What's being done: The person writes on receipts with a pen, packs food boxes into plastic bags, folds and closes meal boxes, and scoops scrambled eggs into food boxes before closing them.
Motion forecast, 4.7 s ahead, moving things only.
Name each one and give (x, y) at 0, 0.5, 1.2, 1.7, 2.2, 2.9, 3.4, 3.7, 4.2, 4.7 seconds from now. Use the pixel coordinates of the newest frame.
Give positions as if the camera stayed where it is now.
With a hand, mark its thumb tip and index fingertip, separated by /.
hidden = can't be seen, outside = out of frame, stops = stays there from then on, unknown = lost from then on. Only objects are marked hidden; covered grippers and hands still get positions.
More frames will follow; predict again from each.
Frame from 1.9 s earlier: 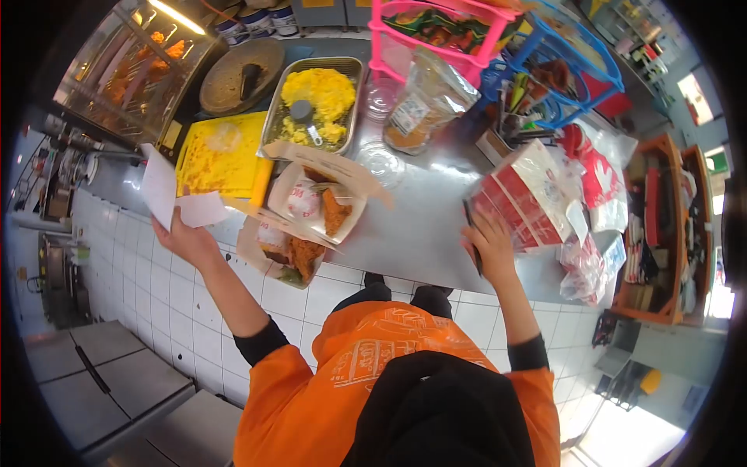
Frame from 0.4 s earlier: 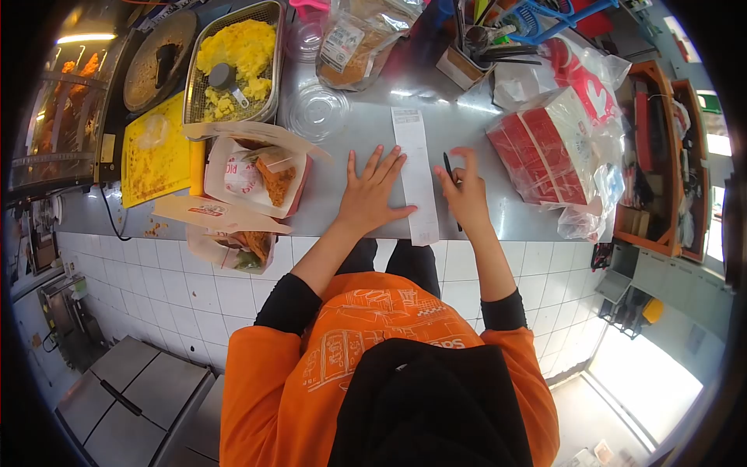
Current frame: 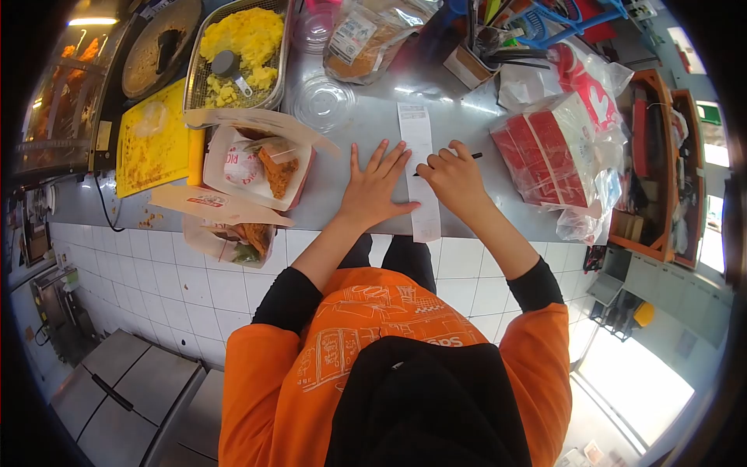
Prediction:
long white paper receipt: (420, 170) (420, 170) (469, 148) stops
black pen: (448, 165) (459, 191) (479, 158) (498, 152) stops
cardboard meal box with chicken and greens: (229, 236) (229, 236) (229, 236) (280, 232) (404, 209) (416, 206) (404, 209) (403, 210) (407, 214) (412, 204)
left hand: (416, 205)/(408, 151) (417, 213)/(404, 151) (174, 229)/(137, 216) (233, 249)/(227, 230) (337, 236)/(321, 202) (357, 181)/(337, 166) (363, 202)/(346, 174) (377, 233)/(390, 188) (365, 247)/(403, 224) (397, 244)/(419, 202)
right hand: (430, 169)/(429, 167) (437, 198)/(437, 198) (461, 158)/(467, 136) (331, 230)/(316, 194) (425, 271)/(426, 221) (473, 211)/(477, 181) (425, 218)/(453, 185) (416, 244)/(411, 207) (426, 256)/(404, 240) (427, 240)/(407, 227)

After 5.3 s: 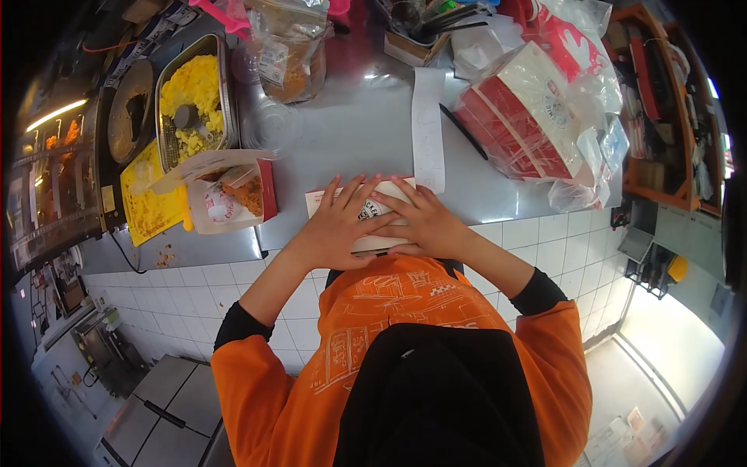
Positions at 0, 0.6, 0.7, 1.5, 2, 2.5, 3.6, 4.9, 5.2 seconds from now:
cardboard meal box with chicken and greens: (363, 215) (358, 203) (363, 204) (334, 169) (341, 167) (340, 169) (355, 160) (333, 176) (333, 176)
left hand: (373, 252)/(394, 216) (373, 236)/(393, 201) (383, 239)/(396, 203) (374, 182)/(361, 148) (375, 172)/(364, 138) (376, 168)/(365, 136) (384, 184)/(390, 149) (281, 259)/(290, 251) (140, 215)/(141, 203)
right hand: (396, 251)/(379, 231) (410, 247)/(394, 228) (492, 218)/(500, 197) (540, 76)/(533, 64) (529, 69)/(521, 61) (537, 37)/(532, 33) (416, 198)/(409, 192) (189, 139)/(194, 127) (193, 135)/(197, 121)

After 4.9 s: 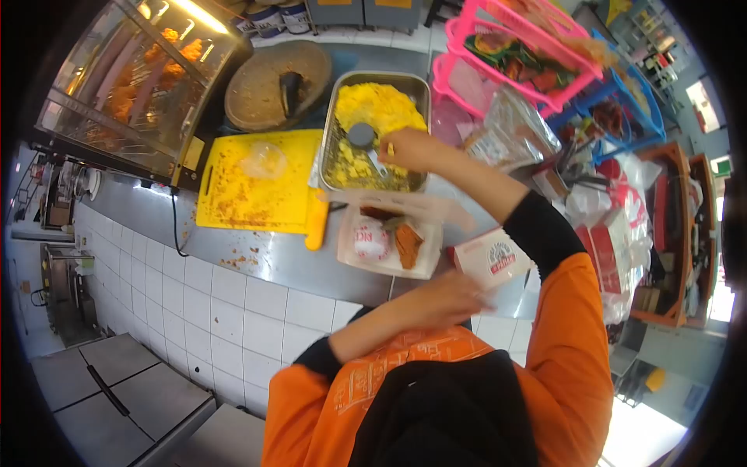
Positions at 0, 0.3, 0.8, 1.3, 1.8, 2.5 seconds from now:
gray measuring scoop: (363, 137) (357, 134) (355, 125) (349, 137) (341, 172) (375, 152)
left hand: (470, 314)/(487, 310) (299, 206)/(297, 192) (318, 218)/(322, 208) (322, 183)/(318, 172) (323, 186)/(319, 176) (383, 261)/(371, 234)
right hand: (382, 165)/(387, 156) (368, 160)/(377, 149) (366, 145)/(374, 142) (373, 158)/(364, 148) (368, 185)/(369, 184) (400, 175)/(398, 164)

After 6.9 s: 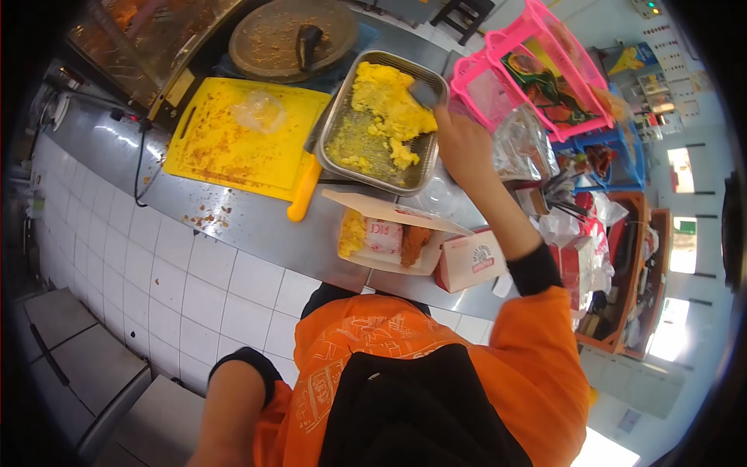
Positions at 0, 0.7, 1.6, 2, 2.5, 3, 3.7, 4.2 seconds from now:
cardboard meal box with chicken and rice: (391, 241) (390, 236) (386, 239) (370, 238) (360, 228) (356, 236) (361, 236) (357, 253)
gray measuring scoop: hidden (362, 152) (436, 138) (391, 160) stops

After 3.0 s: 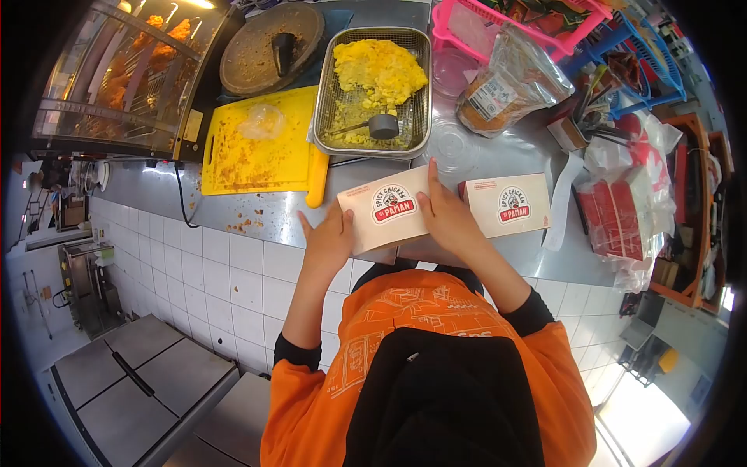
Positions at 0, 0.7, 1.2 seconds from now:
cardboard meal box with chicken and rice: (388, 209) (393, 208) (391, 226)
left hand: (348, 213)/(334, 197) (386, 244)/(397, 209) (407, 259)/(412, 224)
right hand: (420, 199)/(436, 163) (426, 240)/(394, 228) (433, 254)/(410, 254)

